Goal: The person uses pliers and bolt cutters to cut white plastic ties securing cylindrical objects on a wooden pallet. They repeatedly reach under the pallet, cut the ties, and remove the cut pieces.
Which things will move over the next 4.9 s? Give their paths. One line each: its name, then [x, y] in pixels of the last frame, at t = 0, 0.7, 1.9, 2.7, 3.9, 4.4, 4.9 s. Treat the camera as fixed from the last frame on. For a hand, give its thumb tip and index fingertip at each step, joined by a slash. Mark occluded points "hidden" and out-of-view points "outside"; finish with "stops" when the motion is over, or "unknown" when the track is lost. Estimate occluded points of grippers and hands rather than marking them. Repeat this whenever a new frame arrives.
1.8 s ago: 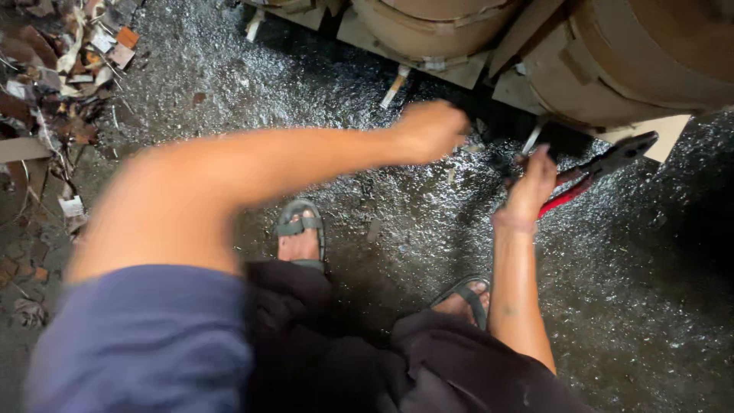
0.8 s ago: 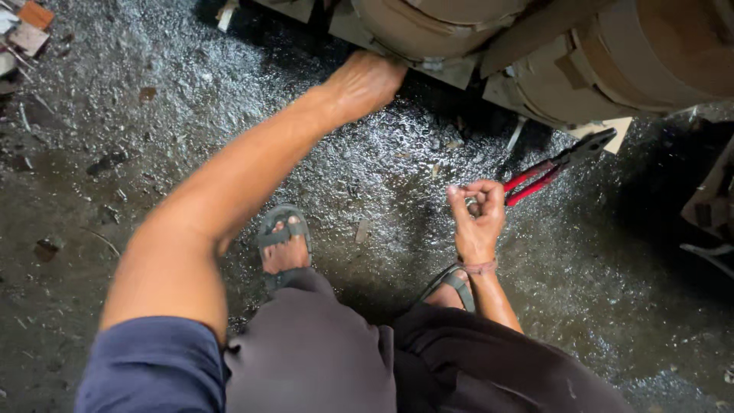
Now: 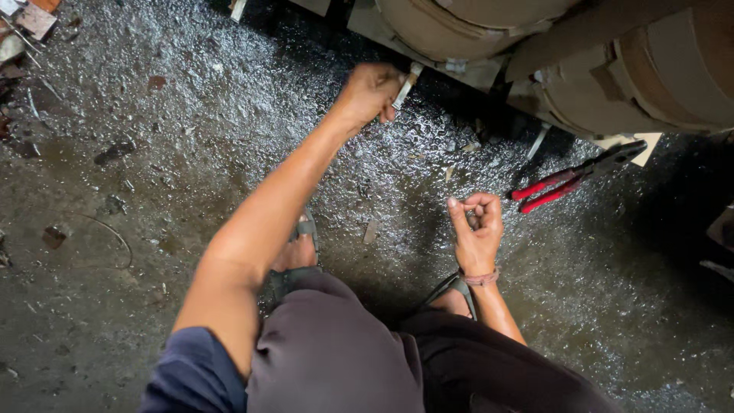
red-handled pliers: [579, 173] [579, 173] [579, 173] [579, 173] [459, 242] [467, 243] [441, 220]
left hand: [405, 80]/[408, 84] [418, 93]/[423, 91] [415, 87]/[419, 80] [139, 186]/[128, 156] outside [282, 32]/[287, 36] [268, 39]/[288, 52]
right hand: [451, 201]/[467, 201] [455, 208]/[472, 207] [452, 201]/[467, 202] [560, 190]/[601, 201] [466, 242]/[470, 233] [478, 246]/[481, 237] [448, 248]/[444, 237]

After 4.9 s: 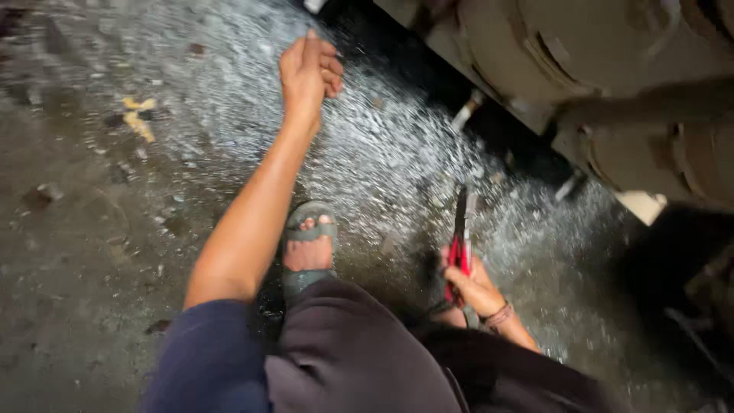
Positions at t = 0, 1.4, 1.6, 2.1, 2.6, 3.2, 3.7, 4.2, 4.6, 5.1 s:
red-handled pliers: [460, 243] [369, 81] [380, 73] [429, 193] [440, 174] [441, 212] [437, 226] [442, 228] [443, 219] [448, 239]
left hand: [317, 29]/[332, 45] outside outside [392, 111]/[415, 124] [438, 87]/[451, 104] [449, 108]/[445, 107] [442, 114]/[430, 113] [450, 109]/[442, 109] [444, 100]/[443, 116] [474, 100]/[463, 115]
right hand: [449, 266]/[444, 254] [353, 122]/[371, 121] [369, 126]/[389, 124] [430, 222]/[429, 213] [426, 202]/[426, 186] [424, 235]/[422, 221] [417, 244]/[418, 232] [422, 245]/[425, 227] [427, 240]/[425, 223] [433, 262]/[433, 244]

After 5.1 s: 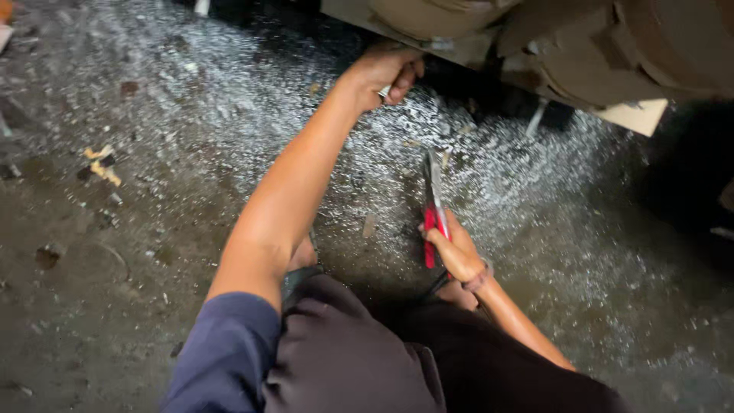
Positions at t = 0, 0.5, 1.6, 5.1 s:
red-handled pliers: [434, 206] [439, 212] [472, 163] [573, 145]
left hand: [424, 52]/[416, 73] [416, 45]/[410, 64] [517, 120]/[517, 117] unknown
right hand: [430, 233]/[428, 215] [433, 238]/[429, 222] [449, 189]/[459, 188] outside

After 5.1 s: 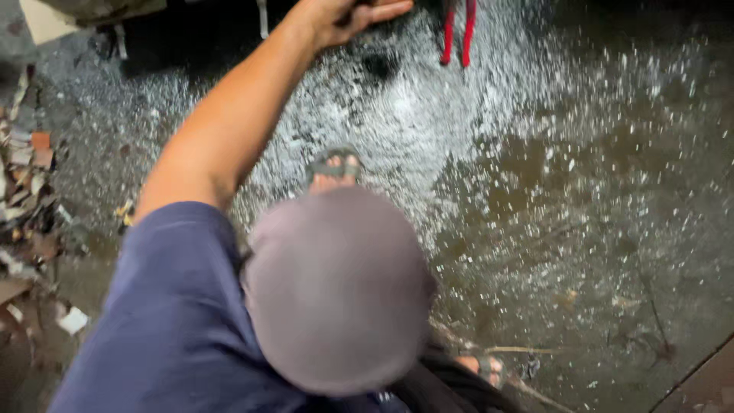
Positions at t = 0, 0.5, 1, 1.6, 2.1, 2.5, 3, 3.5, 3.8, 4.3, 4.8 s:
red-handled pliers: [459, 14] [459, 14] [459, 14] [520, 42] [618, 28] [629, 3] stops
red-handled bolt cutters: hidden [722, 261] outside outside outside outside [474, 44] [402, 66] [495, 32] [573, 16] [520, 6]
right hand: [677, 368]/[667, 375] [693, 273]/[691, 297] outside outside outside [617, 84]/[634, 90] [555, 104]/[576, 95] [513, 91]/[523, 108] [668, 64]/[697, 2] outside outside

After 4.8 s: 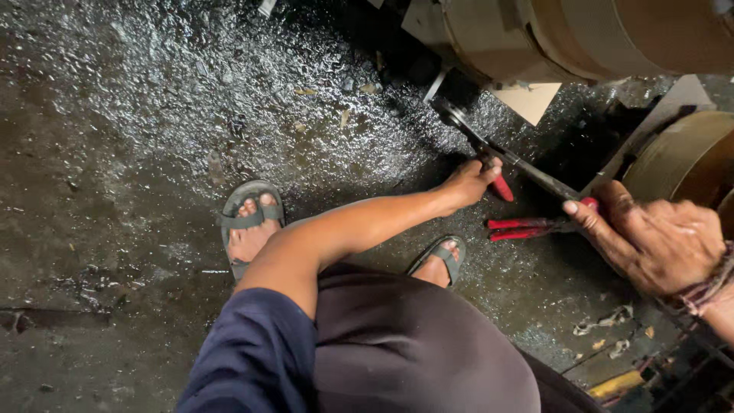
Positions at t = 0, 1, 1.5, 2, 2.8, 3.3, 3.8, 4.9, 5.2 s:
red-handled bolt cutters: [495, 153] [499, 150] [498, 147] [503, 145] [508, 143] [507, 144] [497, 144] [488, 146] [490, 145]
left hand: [501, 166]/[501, 163] [507, 166]/[503, 166] [511, 167]/[511, 171] [516, 162]/[516, 156] [522, 154]/[516, 151] [519, 152]/[517, 143] [491, 160]/[484, 156] [425, 53]/[438, 71] [440, 54]/[445, 76]
right hand: [593, 230]/[584, 197] [619, 240]/[577, 208] [625, 223]/[591, 201] [644, 227]/[594, 187] [634, 223]/[613, 186] [637, 219]/[608, 184] [612, 222]/[581, 194] [604, 225]/[574, 195] [602, 219]/[579, 188]

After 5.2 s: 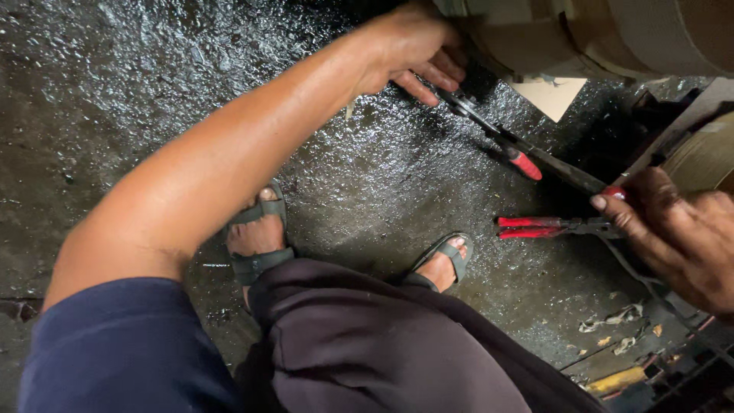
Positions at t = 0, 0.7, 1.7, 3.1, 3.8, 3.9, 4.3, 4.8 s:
red-handled bolt cutters: [508, 140] [507, 138] [518, 136] [509, 139] [499, 141] [496, 140] [494, 132] [522, 129]
left hand: [458, 40]/[461, 64] [464, 42]/[464, 66] [471, 39]/[472, 59] [425, 76]/[427, 64] [484, 171]/[488, 157] [485, 169]/[490, 153] [491, 151]/[492, 137] [526, 145]/[533, 141]
right hand: [626, 226]/[603, 192] [651, 242]/[611, 214] [680, 238]/[620, 214] [595, 234]/[623, 204] [549, 206]/[585, 195] [534, 198]/[569, 192] [525, 192]/[559, 189] [612, 224]/[656, 203]

